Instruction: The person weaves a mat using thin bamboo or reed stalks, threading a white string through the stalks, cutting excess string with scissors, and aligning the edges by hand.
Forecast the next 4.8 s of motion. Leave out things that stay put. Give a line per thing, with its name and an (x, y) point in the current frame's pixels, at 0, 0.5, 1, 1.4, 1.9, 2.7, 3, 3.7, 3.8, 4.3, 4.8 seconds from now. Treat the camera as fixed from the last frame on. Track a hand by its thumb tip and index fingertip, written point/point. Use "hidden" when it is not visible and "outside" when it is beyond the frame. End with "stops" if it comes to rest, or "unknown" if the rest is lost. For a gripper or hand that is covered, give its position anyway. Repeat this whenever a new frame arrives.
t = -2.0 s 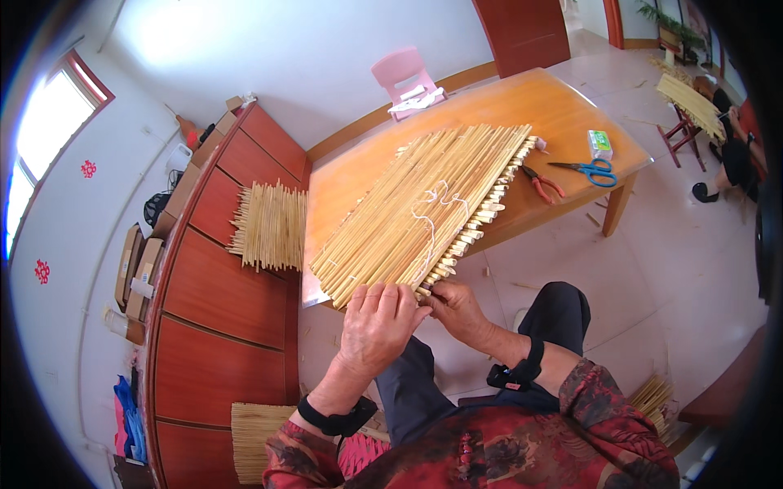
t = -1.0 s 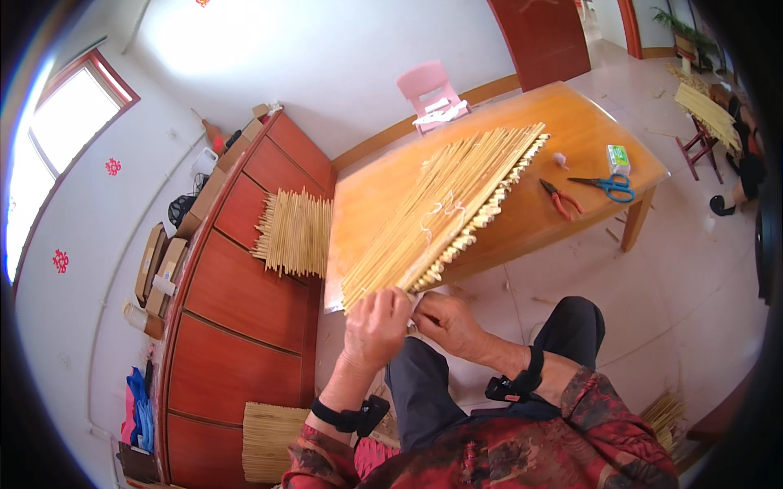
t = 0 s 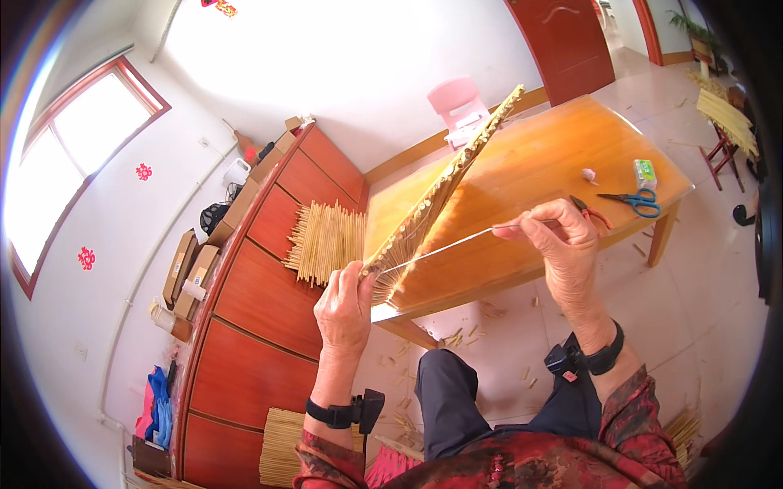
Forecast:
reed stalk mat with white stitching: (428, 208) (423, 207) (450, 217) (455, 250) (454, 252) (456, 253) (461, 253) (461, 223) (454, 214) (373, 219) (436, 277)
long white string: (438, 249) (423, 291) (545, 326) (438, 317) (439, 317) (546, 340) (483, 349) (460, 301) (448, 302) (329, 303) (400, 367)
left hand: (368, 277)/(355, 263) (365, 279)/(355, 264) (418, 310)/(398, 295) (447, 338)/(424, 324) (451, 340)/(426, 326) (460, 341)/(443, 320) (456, 343)/(446, 323) (433, 310)/(420, 289) (418, 300)/(405, 281) (287, 304)/(287, 299) (351, 355)/(360, 355)
right hand: (522, 217)/(521, 210) (493, 267)/(478, 265) (644, 277)/(644, 278) (460, 346)/(452, 354) (459, 345)/(455, 358) (580, 322)/(577, 322) (497, 350)/(487, 345) (461, 325)/(458, 336) (453, 302)/(448, 323) (302, 275)/(311, 302) (356, 328)/(361, 346)

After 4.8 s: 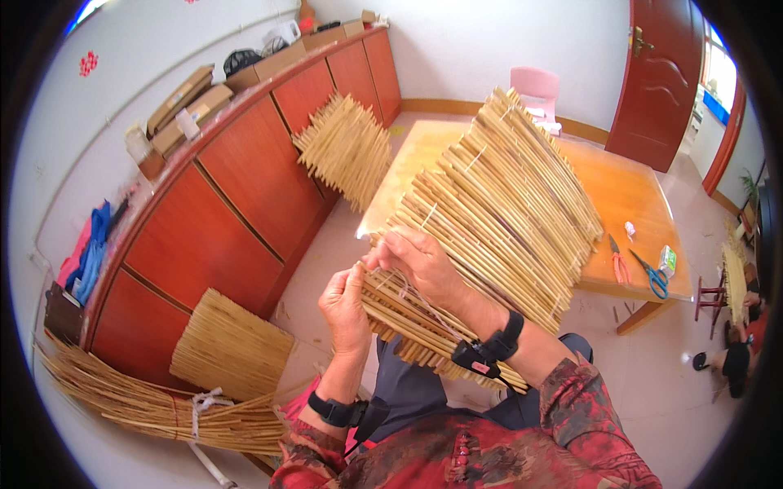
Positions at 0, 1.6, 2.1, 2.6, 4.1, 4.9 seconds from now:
reed stalk mat with white stitching: (495, 232) (477, 269) (480, 281) (474, 280) (485, 281) (481, 280)
long white string: (428, 312) (446, 344) (468, 303) (443, 320) (475, 300) (477, 300)
left hand: (359, 270)/(368, 273) (403, 320)/(404, 335) (397, 339)/(404, 339) (395, 332)/(403, 332) (384, 320)/(392, 325) (385, 346)/(394, 337)
right hand: (398, 245)/(390, 268) (382, 346)/(387, 348) (479, 277)/(483, 290) (449, 313)/(450, 314) (429, 317)/(430, 316) (437, 316)/(436, 316)

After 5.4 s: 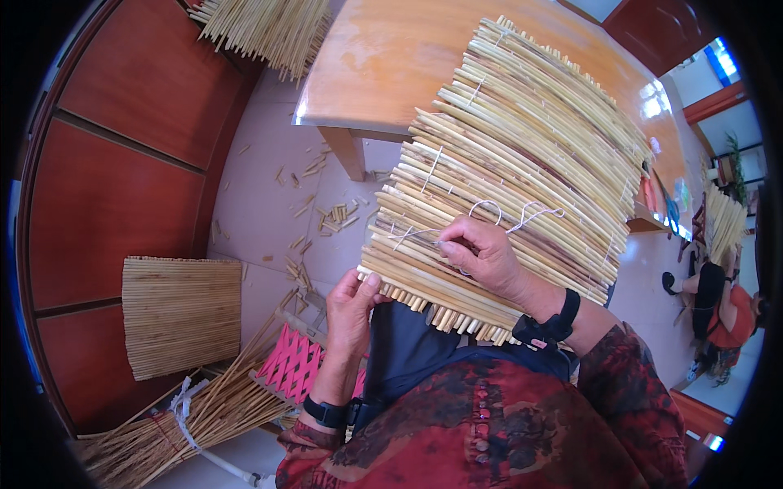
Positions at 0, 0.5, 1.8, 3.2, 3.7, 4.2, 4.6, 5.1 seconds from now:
reed stalk mat with white stitching: (508, 186) (509, 185) (503, 185) (501, 208) (508, 204) (514, 198) stops
long white string: (502, 216) (504, 218) (500, 220) (485, 236) stops
left hand: (374, 275)/(380, 266) (369, 291)/(353, 254) (356, 263)/(354, 249) (417, 315)/(411, 304) (419, 306)/(414, 300) (416, 299)/(412, 298) (413, 301)/(410, 304) (408, 307)/(406, 308)
right hand: (443, 248)/(441, 242) (448, 245)/(444, 243) (445, 249)/(443, 245) (442, 306)/(446, 292) (439, 305)/(443, 294) stops

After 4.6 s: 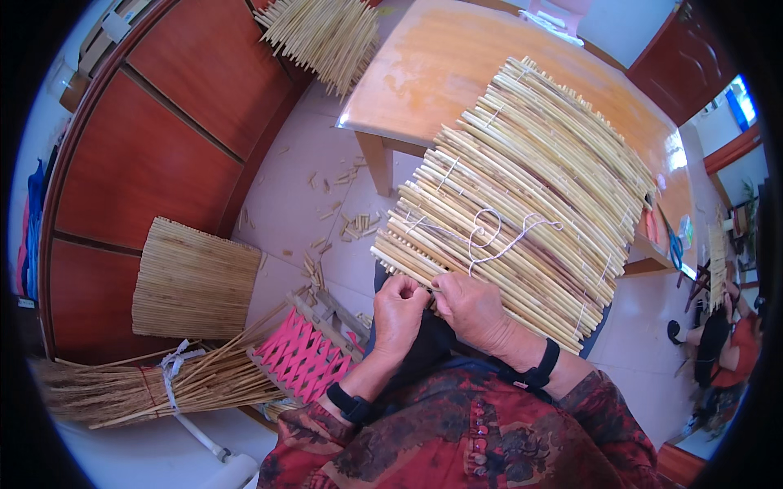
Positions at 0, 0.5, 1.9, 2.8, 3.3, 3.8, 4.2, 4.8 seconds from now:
right hand: (439, 296)/(442, 285) (438, 293)/(444, 283) (435, 293)/(445, 281) (431, 284)/(434, 273) (431, 283)/(432, 268) (430, 283)/(433, 264) (430, 289)/(433, 265) (434, 289)/(441, 274)

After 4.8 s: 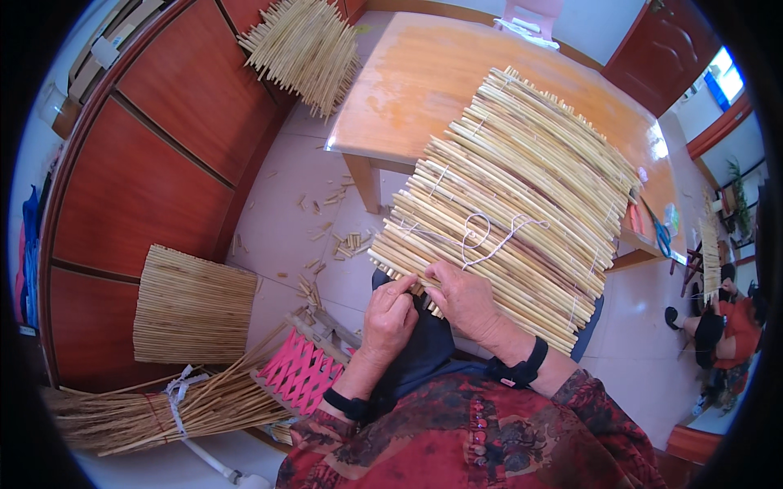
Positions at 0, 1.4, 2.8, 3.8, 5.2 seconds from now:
reed stalk mat with white stitching: (509, 210) (512, 210) (508, 209) (510, 214) (527, 215)
long white string: (481, 238) (491, 242) (499, 204) (512, 208) (529, 213)
left hand: (409, 303)/(409, 301) (407, 301)/(408, 299) (407, 306)/(405, 303) (412, 303)/(411, 298) (382, 306)/(383, 303)
right hand: (430, 293)/(435, 279) (537, 244)/(529, 237) (471, 248)/(468, 215) (433, 265)/(427, 232) (604, 245)/(605, 238)

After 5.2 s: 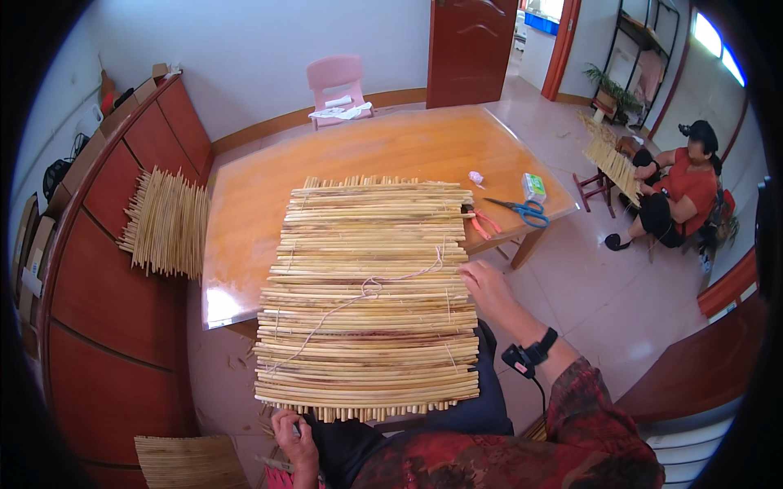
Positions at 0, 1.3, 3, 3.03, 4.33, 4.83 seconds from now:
reed stalk mat with white stitching: (369, 300) (401, 281) (452, 261) (449, 262) (473, 251) (463, 252)
short thin string scrap: hidden hidden (244, 311) (244, 311) (244, 311) (254, 329)
left hand: (301, 424)/(299, 422) (312, 444)/(309, 443) (302, 407)/(304, 407) (302, 408)/(304, 408) (258, 327)/(258, 322) (269, 345)/(270, 346)
right hand: (460, 274)/(459, 267) (508, 263)/(508, 275) (525, 290)/(524, 278) (522, 290)/(522, 280) (506, 314)/(518, 308) (503, 314)/(519, 306)

